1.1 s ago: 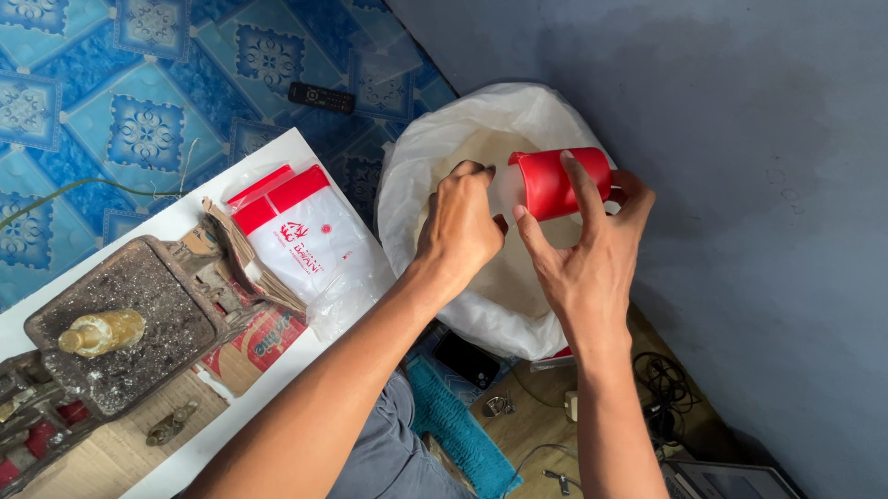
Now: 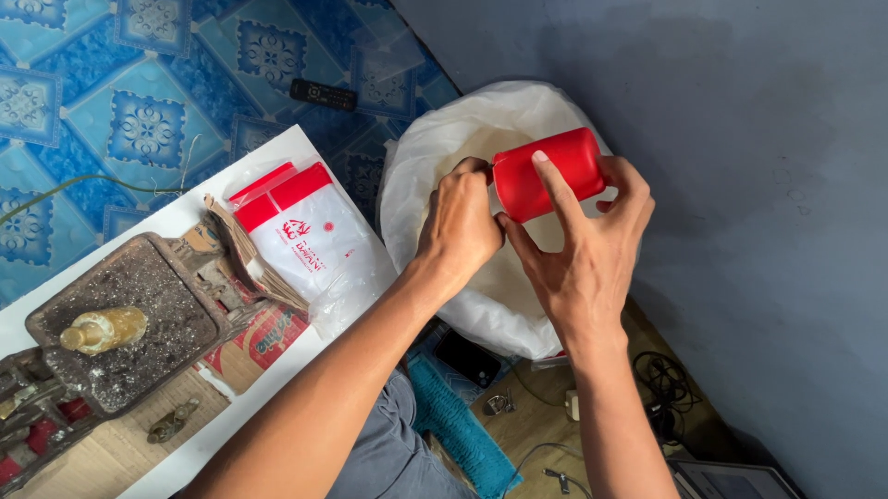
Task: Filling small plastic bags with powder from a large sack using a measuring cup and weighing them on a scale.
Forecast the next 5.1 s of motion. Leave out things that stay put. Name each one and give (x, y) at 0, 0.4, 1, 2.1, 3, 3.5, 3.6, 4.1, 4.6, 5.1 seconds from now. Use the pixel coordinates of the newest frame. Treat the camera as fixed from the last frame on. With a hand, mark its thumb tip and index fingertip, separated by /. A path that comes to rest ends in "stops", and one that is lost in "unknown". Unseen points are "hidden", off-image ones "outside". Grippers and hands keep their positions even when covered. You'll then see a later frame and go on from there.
red plastic measuring cup: (548, 175) (600, 171) (518, 230) (570, 218) (552, 189) (555, 182) (555, 182) (547, 174) (563, 161) (524, 229)
left hand: (491, 222)/(493, 186) (492, 217)/(485, 167) (482, 212)/(477, 164) (487, 213)/(480, 165) (493, 221)/(486, 172) (489, 223)/(492, 186) (490, 222)/(491, 180) (493, 221)/(492, 186) (491, 219)/(485, 163) (487, 211)/(484, 161)
right hand: (515, 212)/(546, 153) (582, 199)/(634, 144) (520, 258)/(513, 226) (580, 225)/(599, 201) (523, 202)/(570, 159) (510, 212)/(559, 155) (511, 212)/(557, 156) (509, 215)/(545, 149) (510, 204)/(571, 133) (509, 257)/(521, 215)

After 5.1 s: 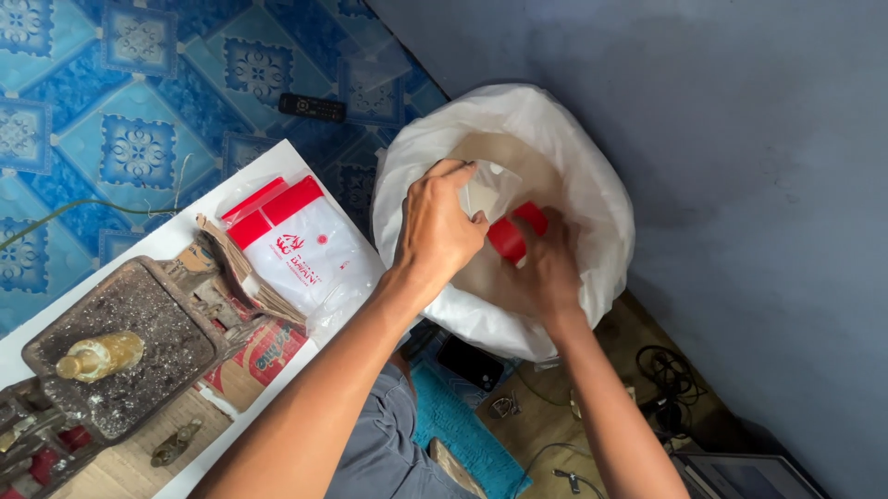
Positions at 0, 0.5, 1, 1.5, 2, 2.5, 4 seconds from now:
red plastic measuring cup: (518, 231) (508, 242) (508, 242) (508, 242) (506, 240) (511, 240) (530, 172)
small clear plastic bag: (488, 191) (487, 196) (481, 205) (486, 210) (492, 208) (490, 197) (482, 200)
left hand: (478, 217)/(472, 167) (479, 218)/(478, 172) (459, 219)/(467, 180) (451, 213)/(469, 187) (457, 217)/(468, 188) (460, 215)/(467, 177) (467, 220)/(474, 180)
right hand: (505, 260)/(514, 217) (528, 191)/(536, 175) (518, 198)/(514, 205) (520, 202)/(518, 201) (491, 252)/(519, 220) (498, 250)/(525, 217) (502, 215)/(550, 139)

